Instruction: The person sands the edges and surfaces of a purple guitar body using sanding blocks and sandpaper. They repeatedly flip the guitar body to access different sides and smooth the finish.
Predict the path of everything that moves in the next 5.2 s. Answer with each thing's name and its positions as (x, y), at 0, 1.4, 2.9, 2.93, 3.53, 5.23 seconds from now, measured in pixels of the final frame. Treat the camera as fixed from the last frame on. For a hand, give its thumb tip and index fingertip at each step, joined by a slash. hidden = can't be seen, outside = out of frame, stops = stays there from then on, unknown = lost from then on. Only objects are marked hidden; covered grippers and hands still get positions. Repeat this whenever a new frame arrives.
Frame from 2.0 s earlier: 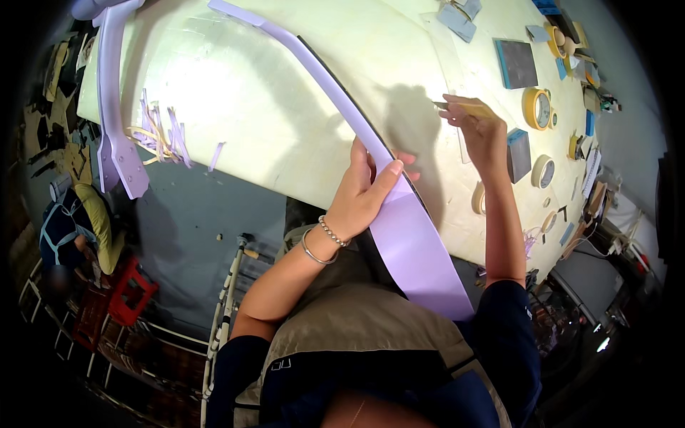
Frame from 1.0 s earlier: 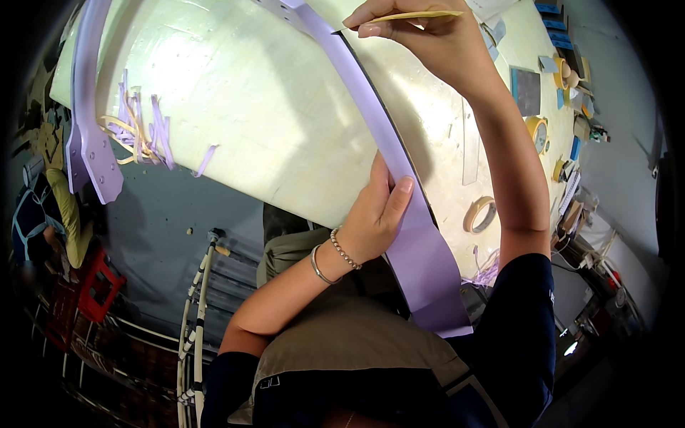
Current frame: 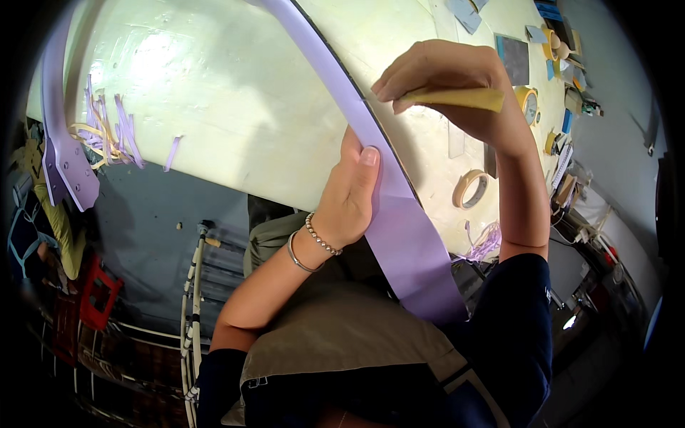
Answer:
purple ukulele: (394, 198) (382, 202) (375, 202) (374, 202) (375, 193) (347, 21)
yellow-handled scraper blade: (444, 97) (471, 193) (479, 99) stops
gray and blue sanding block: (490, 160) (490, 160) (468, 186) (468, 188) (439, 162) (464, 213)
left hand: (371, 149)/(364, 107) (352, 136)/(369, 120) (359, 127)/(349, 101) (359, 127)/(349, 101) (349, 126)/(355, 100) (393, 94)/(412, 94)
right hand: (396, 102)/(394, 96) (439, 195)/(433, 181) (436, 205)/(447, 140) (434, 208)/(445, 143) (409, 174)/(417, 115) (452, 201)/(469, 168)

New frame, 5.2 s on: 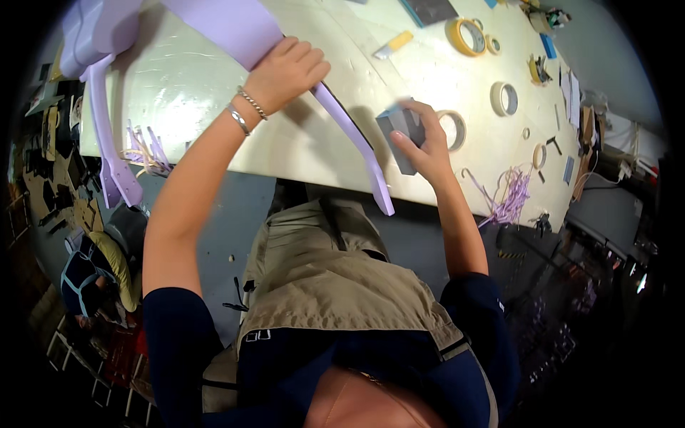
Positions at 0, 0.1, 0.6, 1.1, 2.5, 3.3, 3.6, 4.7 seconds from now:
purple ukulele: (262, 45) (256, 50) (272, 56) (269, 51) (271, 51) (279, 79) (284, 84) (276, 77)
yellow-handled scraper blade: (394, 45) (394, 45) (394, 45) (394, 45) (395, 50) (339, 36) (336, 36) (370, 100)
gray and blue sanding block: (402, 134) (393, 142) (384, 137) (326, 64) (460, 81) (442, 73) stops
left hand: (310, 73)/(320, 66) (311, 82)/(327, 62) outside outside (225, 72)/(229, 72) (331, 116)/(316, 94) (349, 144)/(333, 117) (338, 133)/(337, 118)
right hand: (397, 133)/(406, 102) (382, 151)/(393, 119) (370, 151)/(383, 119) (314, 75)/(326, 45) (397, 51)/(419, 59) (308, 50)/(304, 43) (300, 46)/(297, 41) (352, 106)/(339, 96)

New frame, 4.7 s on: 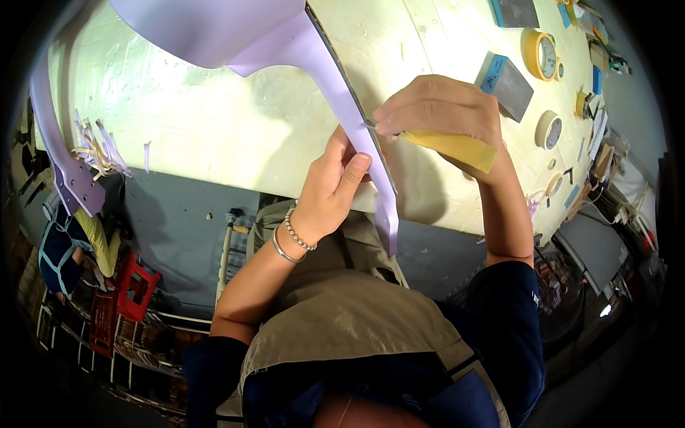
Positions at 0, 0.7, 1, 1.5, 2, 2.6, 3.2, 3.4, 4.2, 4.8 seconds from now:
purple ukulele: (280, 41) (264, 37) (260, 39) (259, 37) (236, 26) (453, 270) (370, 398) outside (360, 409) (383, 402)
yellow-handled scraper blade: (441, 144) (443, 175) (449, 212) (450, 216) (469, 81) stops
left hand: (366, 154)/(364, 119) (359, 148)/(358, 114) (358, 146)/(350, 103) (354, 143)/(349, 102) (339, 86)/(317, 50) (450, 309)/(470, 262) (372, 388)/(353, 388) (407, 384)/(386, 386) (429, 329)/(420, 329) (426, 316)/(423, 310)
right hand: (405, 135)/(389, 116) (409, 163)/(398, 149) (417, 197)/(404, 182) (417, 206)/(408, 192) (442, 177)/(437, 158) (397, 332)/(413, 281) (364, 411)/(357, 410) outside outside (398, 418)/(392, 425)

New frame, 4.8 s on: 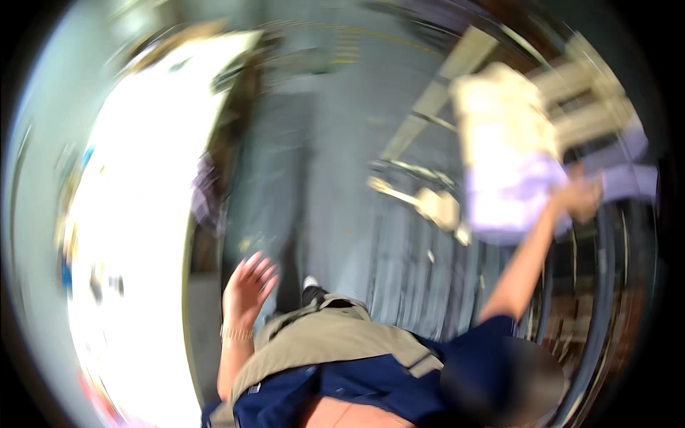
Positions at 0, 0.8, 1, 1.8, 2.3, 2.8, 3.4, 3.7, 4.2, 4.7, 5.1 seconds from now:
purple ukulele: (135, 399) (135, 399) outside (150, 411) (159, 406) (135, 408) (146, 395) (156, 401) (152, 415) (159, 412) (171, 411)
left hand: (241, 261)/(258, 252) outside/(169, 417) outside/(165, 418) outside outside outside outside/(139, 425) (130, 427)/(123, 424) outside outside/(210, 425) (213, 427)/(207, 417)
right hand: (576, 165)/(593, 173) (209, 310)/(200, 305) (205, 313)/(195, 310) (119, 301)/(134, 312) (132, 309)/(147, 320) (119, 304)/(132, 322) (129, 287)/(140, 306) (144, 313)/(141, 305) (152, 331)/(136, 316) (152, 386)/(111, 368) (132, 382)/(124, 381)

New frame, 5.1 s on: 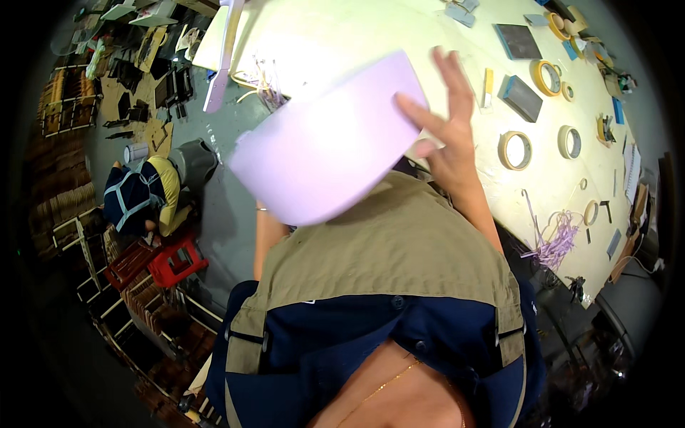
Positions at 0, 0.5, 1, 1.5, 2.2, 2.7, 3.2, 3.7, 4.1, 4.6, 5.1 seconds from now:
purple ukulele: (316, 144) (300, 118) (349, 91) (328, 60) (315, 73) (342, 80) (421, 97) (429, 96) (389, 79) (421, 76) (416, 77)
left hand: (260, 132)/(275, 122) (225, 93)/(232, 78) (303, 66)/(289, 22) (263, 34)/(269, 14) (231, 60)/(250, 48) (289, 52)/(297, 21) (448, 73)/(447, 25) (462, 69)/(460, 24) (367, 46)/(382, 21) (330, 17)/outside (333, 26)/outside
right hand: (411, 151)/(400, 92) (417, 144)/(458, 86) (438, 132)/(468, 80) (471, 115)/(487, 97) (488, 129)/(448, 109) (462, 143)/(455, 121) (452, 155)/(455, 137) (446, 159)/(454, 138) (464, 175)/(482, 154) (480, 163)/(484, 142) (491, 156)/(474, 135)

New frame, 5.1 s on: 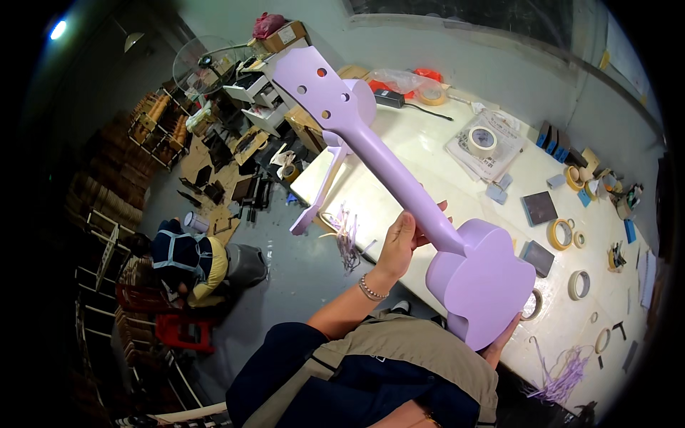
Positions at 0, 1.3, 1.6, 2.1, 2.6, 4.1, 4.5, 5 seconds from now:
purple ukulele: (452, 248) (381, 204) (431, 214) (471, 226) (463, 229) (488, 203) (473, 221) (479, 224)
purple masking tape strip: hidden hidden hidden (480, 128) (469, 138) (419, 259) (391, 241) hidden
left hand: (407, 211)/(417, 187) (401, 184)/(389, 156) (439, 180)/(434, 157) (479, 140)/(474, 105) (470, 133)/(460, 109) (331, 272)/(332, 272) (307, 235)/(312, 236) unknown
right hand: (505, 310)/(495, 294) (504, 282)/(479, 271) (440, 257)/(466, 206) (453, 216)/(474, 170) (447, 212)/(466, 173) (502, 148)/(505, 133) (491, 181)/(478, 154) (499, 202)/(473, 167)

